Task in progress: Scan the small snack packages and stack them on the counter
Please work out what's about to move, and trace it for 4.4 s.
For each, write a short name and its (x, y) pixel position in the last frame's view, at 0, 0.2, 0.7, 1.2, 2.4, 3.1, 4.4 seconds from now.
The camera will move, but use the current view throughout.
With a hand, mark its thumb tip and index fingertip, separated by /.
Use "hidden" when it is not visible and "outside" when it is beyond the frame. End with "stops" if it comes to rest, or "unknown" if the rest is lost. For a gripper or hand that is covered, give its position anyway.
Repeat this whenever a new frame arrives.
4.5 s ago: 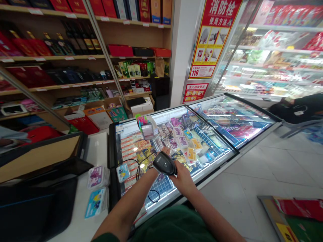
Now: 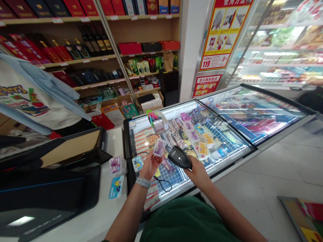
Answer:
small clear box with purple label: (159, 148) (159, 147) (158, 147) (157, 146) (142, 159) (138, 163) (138, 165)
left hand: (154, 150)/(159, 150) (152, 149)/(158, 149) (151, 149)/(157, 148) (151, 149)/(156, 148) (149, 160)/(142, 155) (144, 165)/(133, 162) (159, 167)/(157, 162)

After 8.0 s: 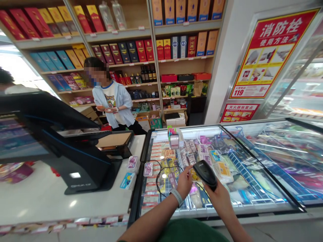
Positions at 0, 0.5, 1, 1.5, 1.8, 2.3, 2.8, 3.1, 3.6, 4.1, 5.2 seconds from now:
black barcode scanner: (205, 173) (204, 172) (204, 169) (203, 169) (204, 170) (200, 172) (194, 174) stops
small clear box with yellow label: (194, 174) (188, 171) (188, 169) (187, 169) (185, 165) (179, 160) (176, 158) (174, 157) (174, 156) (175, 157) (167, 159)
left hand: (192, 174)/(194, 167) (188, 180)/(185, 165) (190, 178)/(183, 165) (186, 175)/(182, 167) (180, 167)/(182, 169) (171, 160)/(178, 166) (168, 158)/(174, 164) (167, 157)/(174, 163) (166, 157)/(173, 163) (167, 157)/(173, 163) (161, 161)/(164, 164)
right hand: (206, 182)/(207, 176) (204, 179)/(206, 176) (205, 178)/(205, 173) (204, 177)/(204, 172) (204, 178)/(204, 173) (201, 181)/(199, 174) (196, 185)/(194, 175) (195, 184)/(193, 174) (195, 183)/(192, 175) (195, 184)/(192, 176) (196, 185)/(194, 176)

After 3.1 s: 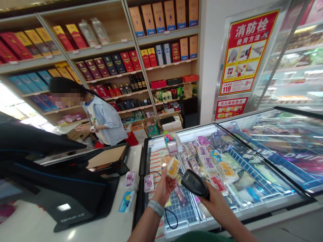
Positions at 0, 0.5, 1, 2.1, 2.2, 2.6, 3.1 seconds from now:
black barcode scanner: (195, 184) (193, 182) (193, 184) (195, 184) (195, 183) (192, 177) (195, 185)
small clear box with yellow label: (173, 167) (173, 167) (174, 167) (166, 170) (159, 170) (147, 178) (149, 183)
left hand: (166, 169)/(174, 174) (165, 168)/(174, 173) (166, 168)/(173, 173) (161, 173)/(164, 176) (157, 176)/(158, 177) (151, 185)/(144, 185) (154, 185)/(145, 187)

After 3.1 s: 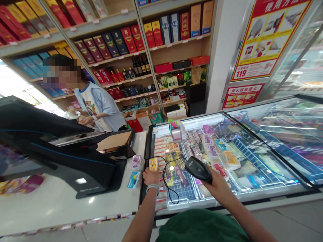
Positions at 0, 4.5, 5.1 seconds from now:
black barcode scanner: (198, 169) (209, 165) (208, 164)
small clear box with red label: (220, 170) hidden (188, 165)
right hand: (205, 178)/(200, 168) (214, 178)/(212, 169) (212, 173)/(210, 168)

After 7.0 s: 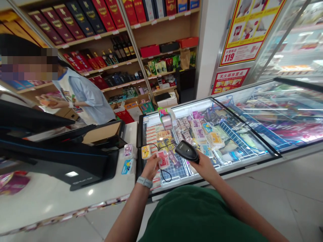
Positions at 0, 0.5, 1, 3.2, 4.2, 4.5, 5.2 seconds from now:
black barcode scanner: (187, 151) (179, 158) stops
small clear box with red label: (163, 159) (161, 152) (163, 152) (144, 151) (148, 150) (147, 149) (150, 147)
left hand: (163, 159)/(162, 155) (162, 149)/(163, 147) (164, 148)/(164, 147) (141, 151)/(143, 149) (151, 149)/(141, 145) (151, 148)/(141, 144) (152, 146)/(144, 140)
right hand: (190, 161)/(188, 153) (187, 166)/(183, 159) (189, 168)/(184, 162) stops

